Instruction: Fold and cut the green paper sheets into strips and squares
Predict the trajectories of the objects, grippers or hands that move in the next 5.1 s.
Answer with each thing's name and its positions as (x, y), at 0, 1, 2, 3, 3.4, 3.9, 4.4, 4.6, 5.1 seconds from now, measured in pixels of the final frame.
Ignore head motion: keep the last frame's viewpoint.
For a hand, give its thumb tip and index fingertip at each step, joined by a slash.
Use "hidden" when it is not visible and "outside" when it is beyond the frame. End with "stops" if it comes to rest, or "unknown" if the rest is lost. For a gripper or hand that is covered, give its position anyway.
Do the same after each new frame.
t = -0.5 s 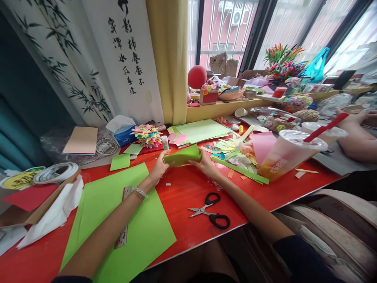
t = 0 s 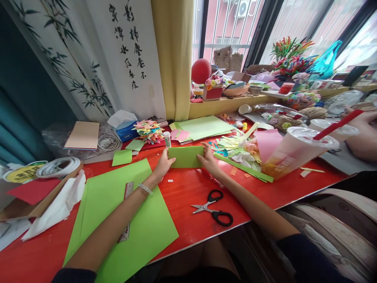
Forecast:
green paper sheets: (186, 157) (185, 153) (190, 150) (190, 155) (201, 144) (211, 129) (201, 143) (196, 148) (195, 156)
red paper square: (198, 153) (198, 153) (198, 153) (198, 153) (198, 153) (194, 152) (180, 145) (174, 149) (181, 159)
left hand: (177, 158)/(175, 150) (180, 158)/(178, 150) (180, 155)/(180, 153) (178, 162)/(176, 162) (175, 159)/(172, 160) (200, 155)/(193, 151) (174, 143)/(170, 143) (169, 146)/(166, 146) (179, 156)/(171, 153)
right hand: (197, 155)/(199, 143) (197, 153)/(194, 151) (203, 152)/(200, 151) (201, 155)/(199, 155) (211, 147)/(212, 148) (218, 139)/(218, 141) (209, 146)/(209, 148) (205, 151)/(205, 153) (200, 158)/(200, 160)

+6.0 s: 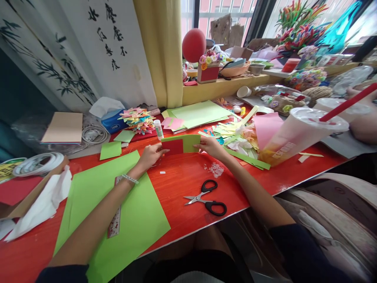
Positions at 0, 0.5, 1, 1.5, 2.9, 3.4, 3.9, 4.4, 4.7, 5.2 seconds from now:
green paper sheets: (187, 143) (190, 141) (190, 134) stops
right hand: (194, 146)/(191, 145) (195, 144)/(194, 144) (200, 138)/(199, 138) (201, 138)/(200, 138) (201, 137)/(199, 138) stops

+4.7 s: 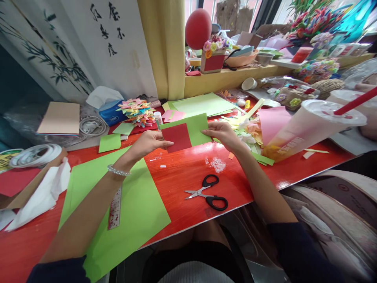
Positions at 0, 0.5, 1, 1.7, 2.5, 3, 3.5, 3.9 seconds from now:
green paper sheets: (192, 127) (192, 128) (192, 127) (192, 126) (192, 126) (188, 125) (183, 107) (172, 74)
red paper square: (177, 138) (177, 138) (177, 136) (177, 136) (177, 136) (172, 133) (165, 119) (149, 99)
black-handled scissors: (206, 193) (206, 193) (206, 193) (206, 193) (206, 193) (206, 193) (212, 190) (209, 171)
left hand: (175, 144)/(164, 148) (174, 144)/(165, 148) (175, 144)/(164, 147) (174, 141)/(168, 145) (175, 142)/(167, 145) (170, 138)/(160, 143) (164, 127)/(159, 128) (147, 113)/(147, 112)
right hand: (202, 132)/(199, 131) (202, 132)/(199, 131) (202, 131)/(199, 130) (202, 130)/(200, 130) (203, 131)/(200, 130) (213, 126)/(212, 118) (220, 194)/(217, 190) (203, 182)/(199, 162)

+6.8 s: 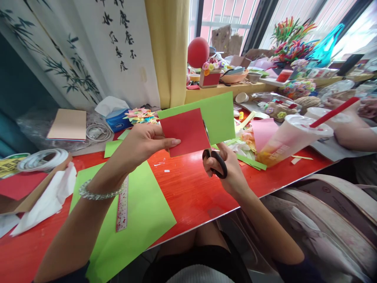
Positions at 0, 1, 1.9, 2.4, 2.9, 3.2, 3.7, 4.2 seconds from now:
green paper sheets: hidden (212, 118) (214, 122) (214, 123) (213, 125) (191, 127) (186, 147) (187, 158)
red paper square: hidden (189, 136) (189, 138) (191, 141) (192, 144) (191, 147) (183, 162) (183, 176)
black-handled scissors: (211, 153) (215, 150) (214, 146) (215, 147) (214, 145) (211, 150) (210, 176) (207, 152)
small green paper piece: hidden hidden hidden hidden hidden (222, 139) (193, 162) (193, 162)
right hand: (201, 161)/(215, 153) (207, 155)/(212, 165) (208, 149)/(213, 162) (214, 147)/(211, 162) (209, 146)/(213, 158) (205, 151)/(208, 161) (208, 171)/(206, 182) (196, 166)/(202, 154)

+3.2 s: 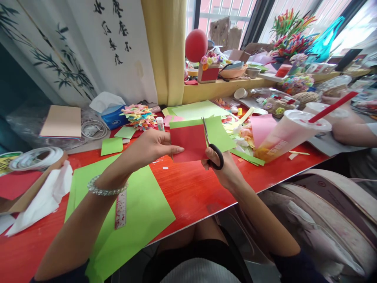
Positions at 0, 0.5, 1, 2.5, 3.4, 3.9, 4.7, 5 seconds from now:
green paper sheets: (190, 123) (184, 144) (185, 155) (185, 146) (184, 150) (183, 150) (193, 140) (192, 136)
red paper square: (189, 143) (181, 159) (181, 173) (173, 148) (172, 151) (172, 151) (180, 140) (178, 137)
black-handled scissors: (210, 146) (209, 172) (206, 149) (195, 141) (192, 145) (194, 144) (205, 134) (204, 135)
small green paper piece: (220, 134) (192, 157) stops
left hand: (182, 151)/(176, 155) (177, 163)/(170, 163) (175, 173)/(166, 173) (167, 145)/(168, 145) (162, 148)/(172, 144) (163, 147)/(173, 144) (180, 145)/(178, 144) (178, 142)/(178, 138)
right hand: (204, 147)/(207, 157) (207, 168)/(205, 178) (195, 163)/(200, 150) (184, 147)/(189, 142) (182, 150)/(186, 144) (182, 149)/(187, 143) (191, 139)/(196, 134) (191, 141)/(195, 135)

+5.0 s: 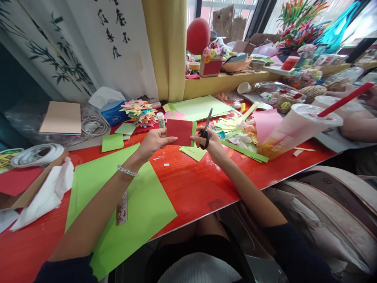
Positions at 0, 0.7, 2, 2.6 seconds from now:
green paper sheets: (194, 132) (194, 133) (195, 132) (189, 138)
left hand: (179, 138)/(179, 134) (179, 141)/(179, 137) (180, 140)/(176, 142) (175, 143)/(176, 138)

